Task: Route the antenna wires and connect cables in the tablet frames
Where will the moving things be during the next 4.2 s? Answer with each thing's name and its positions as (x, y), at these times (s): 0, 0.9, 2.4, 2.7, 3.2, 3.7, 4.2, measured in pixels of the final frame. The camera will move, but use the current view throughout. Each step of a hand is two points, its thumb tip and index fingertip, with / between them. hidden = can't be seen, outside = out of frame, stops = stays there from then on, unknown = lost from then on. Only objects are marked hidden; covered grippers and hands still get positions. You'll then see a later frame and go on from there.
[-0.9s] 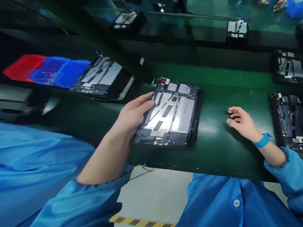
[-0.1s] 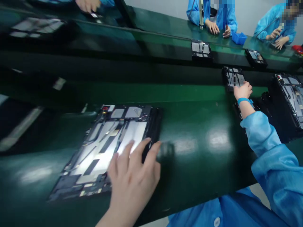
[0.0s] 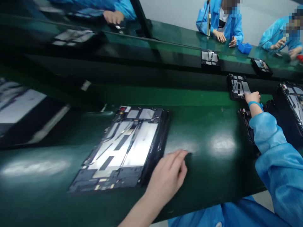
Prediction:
thin black antenna wire: hidden hidden hidden (219, 134) (230, 154) (233, 157) (234, 158)
left hand: (181, 161)/(187, 153) (192, 159)/(198, 153) (201, 148)/(200, 145) (197, 151)/(198, 151) (200, 150)/(202, 147) (203, 152)/(202, 147) (201, 148)/(202, 149)

